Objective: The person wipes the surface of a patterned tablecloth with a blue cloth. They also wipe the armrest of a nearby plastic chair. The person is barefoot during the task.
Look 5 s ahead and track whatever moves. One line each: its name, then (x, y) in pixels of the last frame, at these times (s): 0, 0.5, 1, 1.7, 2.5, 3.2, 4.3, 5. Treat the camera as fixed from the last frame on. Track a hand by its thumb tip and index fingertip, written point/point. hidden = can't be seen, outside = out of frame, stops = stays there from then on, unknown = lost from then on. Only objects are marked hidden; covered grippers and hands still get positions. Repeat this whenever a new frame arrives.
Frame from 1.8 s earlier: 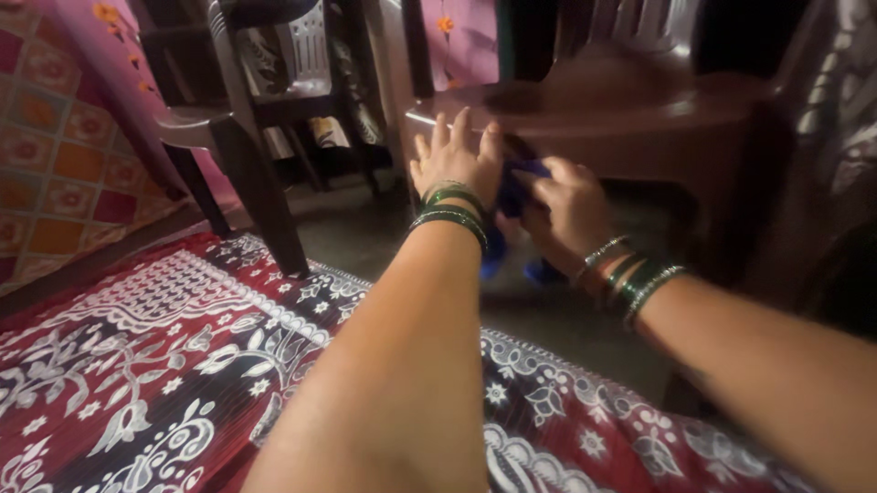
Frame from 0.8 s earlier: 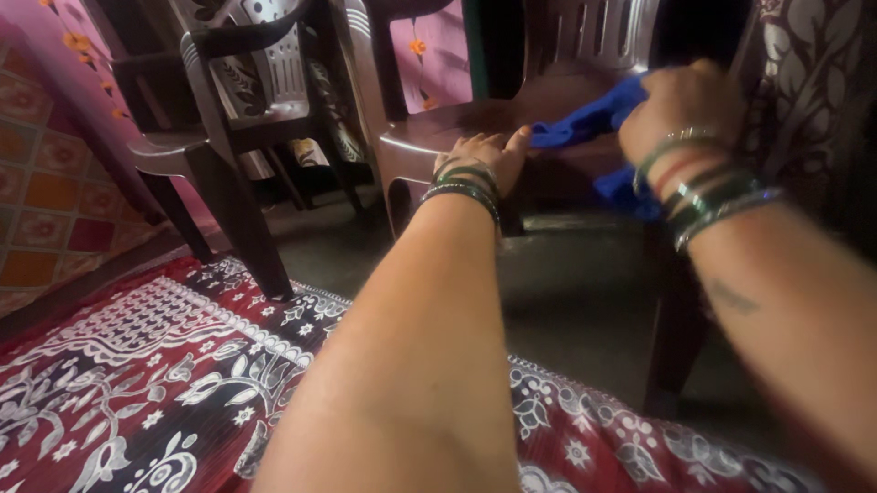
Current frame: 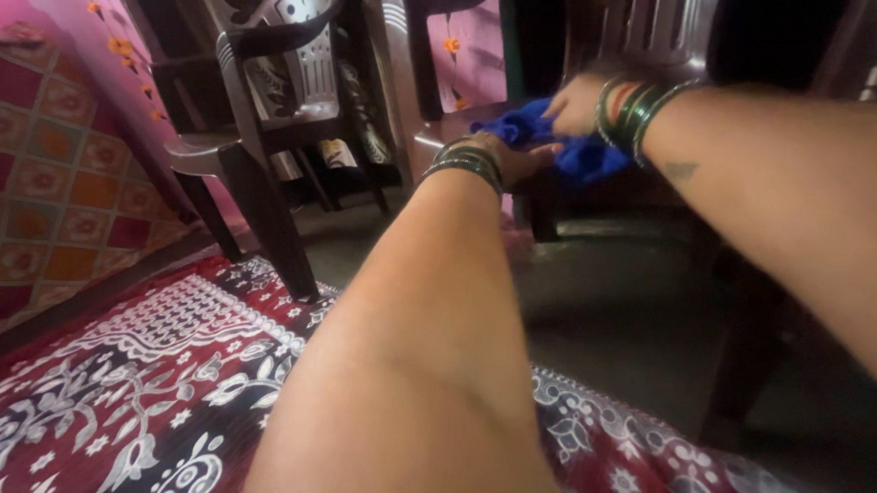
blue cloth: (555, 140) (629, 130) (504, 122) (507, 139) (625, 135) (628, 155) (596, 146) (568, 146)
left hand: (562, 151)/(507, 141) (558, 154)/(502, 148) (568, 154)/(502, 148) (542, 167)/(484, 151) (497, 88)/(468, 129) (549, 90)/(513, 131) (553, 99)/(513, 125) (460, 167)/(510, 117)
right hand: (555, 138)/(547, 125) (577, 139)/(575, 132) (522, 135)/(505, 122) (525, 149)/(503, 135) (653, 121)/(675, 124) (615, 146)/(603, 136) (583, 151)/(563, 141) (577, 140)/(571, 133)

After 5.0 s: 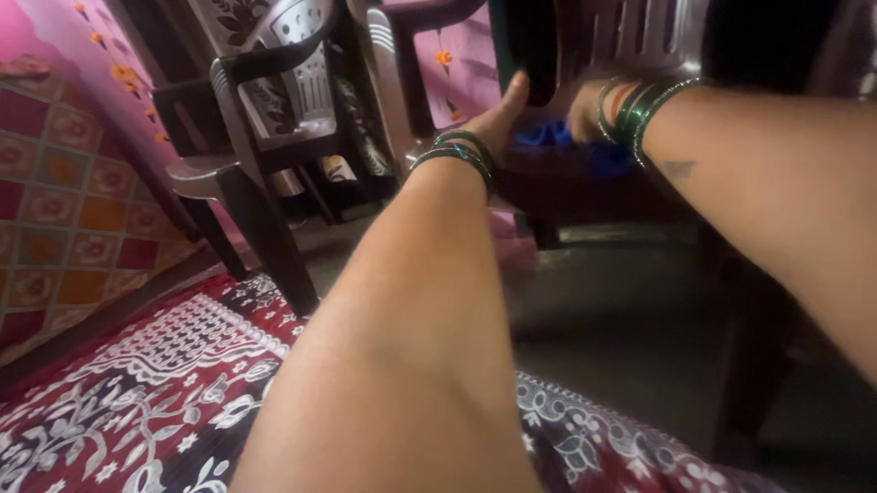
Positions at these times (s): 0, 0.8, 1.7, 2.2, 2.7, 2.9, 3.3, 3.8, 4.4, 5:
blue cloth: (569, 141) (429, 148) (419, 203) (422, 255) (423, 323) (423, 365) (417, 372) (380, 401) (493, 330) (467, 350)
left hand: (457, 169)/(506, 115) (394, 118)/(404, 152) (372, 202)/(375, 220) (384, 271)/(365, 264) (385, 336)/(366, 332) (392, 365)/(367, 360) (396, 390)/(371, 387) (386, 385)/(362, 383) (394, 387)/(363, 392) (394, 385)/(364, 392)
right hand: (577, 134)/(571, 127) (449, 160)/(428, 142) (431, 218)/(432, 214) (438, 256)/(439, 251) (433, 315)/(419, 303) (432, 353)/(421, 341) (438, 388)/(426, 372) (411, 424)/(396, 416) (521, 338)/(512, 322) (506, 369)/(491, 354)

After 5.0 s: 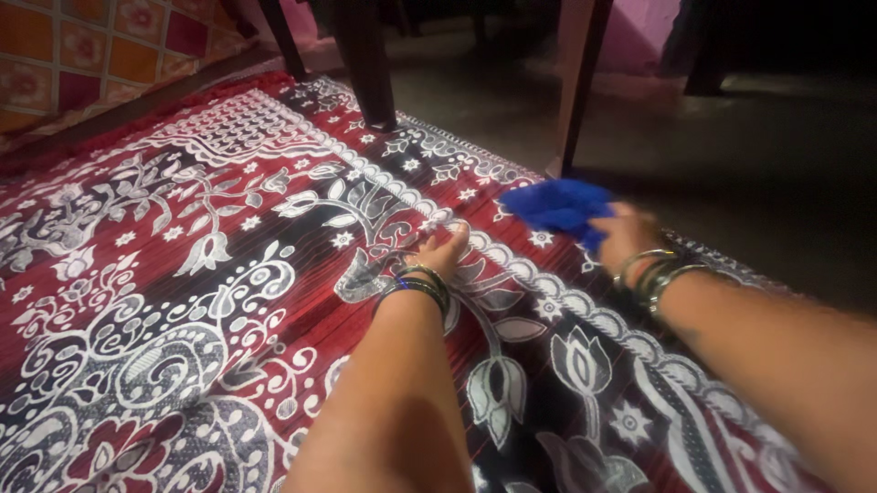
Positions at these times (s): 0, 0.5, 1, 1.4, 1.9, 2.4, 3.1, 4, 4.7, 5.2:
blue cloth: (562, 208) (469, 241) (542, 203) (472, 242) (542, 210) (558, 209) (555, 208) (420, 268) (418, 274) (524, 219)
left hand: (471, 231)/(430, 237) (471, 229)/(433, 238) (473, 231)/(430, 238) (458, 224)/(425, 233) (455, 258)/(458, 221) (471, 235)/(437, 238) (410, 266)/(365, 261) (400, 266)/(358, 260) (403, 267)/(362, 260) (407, 266)/(364, 260)
right hand: (607, 237)/(590, 218) (501, 271)/(478, 253) (586, 241)/(576, 222) (503, 275)/(482, 266) (585, 251)/(577, 226) (587, 253)/(567, 232) (585, 255)/(565, 235) (464, 296)/(443, 282) (459, 331)/(440, 322) (566, 245)/(555, 229)

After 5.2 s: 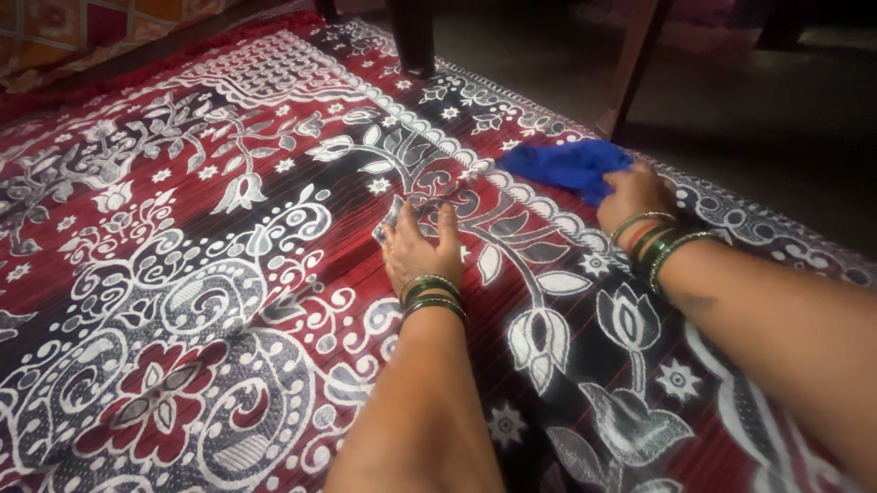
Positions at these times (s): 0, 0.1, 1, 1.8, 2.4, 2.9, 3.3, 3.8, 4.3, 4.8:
blue cloth: (570, 166) (553, 162) (603, 153) (584, 164) (501, 210) (485, 213) (505, 211) (504, 190) (501, 202) (461, 227)
right hand: (614, 194)/(603, 177) (585, 194)/(570, 175) (642, 176)/(629, 153) (623, 193)/(609, 173) (554, 234)/(530, 216) (526, 257)/(497, 235) (554, 232)/(533, 220) (536, 229)/(511, 207) (559, 227)/(538, 206) (502, 289)/(485, 273)

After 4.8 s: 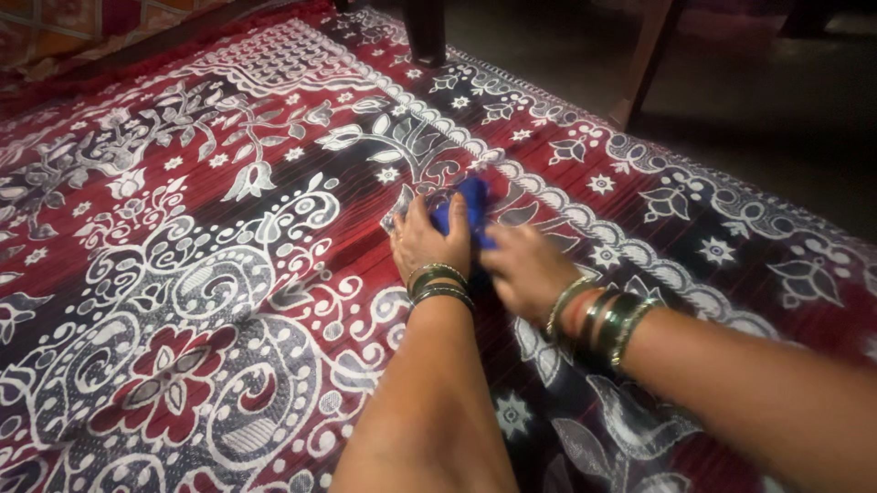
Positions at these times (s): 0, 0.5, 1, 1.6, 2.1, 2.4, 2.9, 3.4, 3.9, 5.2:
blue cloth: (466, 214) (587, 160) (486, 211) (721, 141) (500, 199) (605, 148) (473, 212) (500, 194) (568, 167) (565, 163)
left hand: (458, 196)/(417, 195) (459, 195)/(418, 193) (459, 196)/(418, 194) (460, 196)/(418, 194) (461, 196)/(418, 195) (463, 196)/(417, 194) (460, 197)/(420, 194) (461, 194)/(420, 192) (459, 195)/(423, 193) (519, 183)/(472, 189)
right hand: (506, 277)/(489, 260) (636, 190)/(628, 169) (523, 273)/(496, 247) (728, 168)/(729, 150) (540, 232)/(518, 215) (638, 181)/(633, 160) (517, 239)/(492, 216) (527, 239)/(508, 208) (599, 202)/(595, 177) (602, 198)/(592, 176)

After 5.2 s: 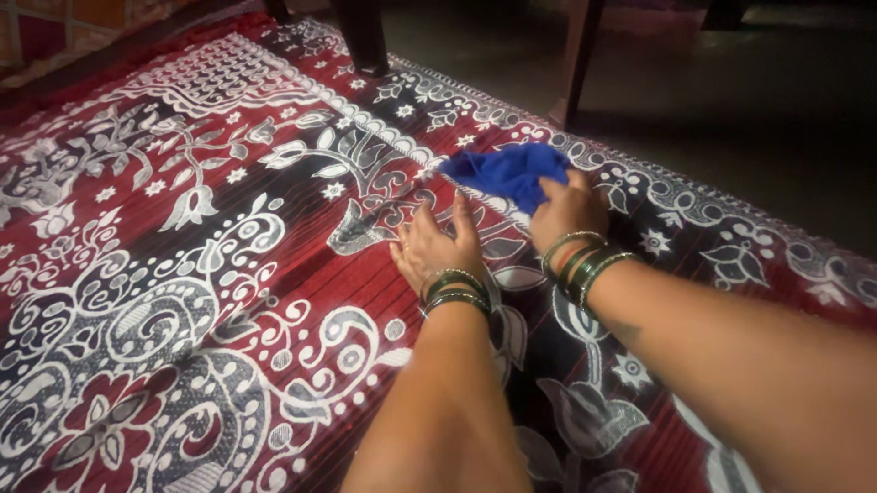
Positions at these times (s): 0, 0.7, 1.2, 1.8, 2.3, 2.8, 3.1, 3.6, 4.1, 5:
blue cloth: (510, 171) (527, 169) (454, 189) (568, 146) (475, 193) (510, 175) (512, 177) (499, 176) (402, 231) (423, 218)
left hand: (461, 195)/(421, 201) (459, 195)/(421, 200) (456, 199)/(422, 202) (460, 197)/(422, 204) (460, 201)/(421, 206) (459, 198)/(424, 205) (401, 209)/(365, 213) (374, 223)/(336, 227) (370, 219)/(337, 225) (377, 219)/(342, 225)
right hand: (547, 203)/(538, 182) (574, 205)/(561, 179) (485, 231)/(471, 209) (576, 184)/(566, 162) (510, 225)/(491, 206) (545, 212)/(532, 190) (546, 213)/(533, 190) (527, 208)/(519, 182) (442, 259)/(423, 241) (458, 245)/(440, 226)

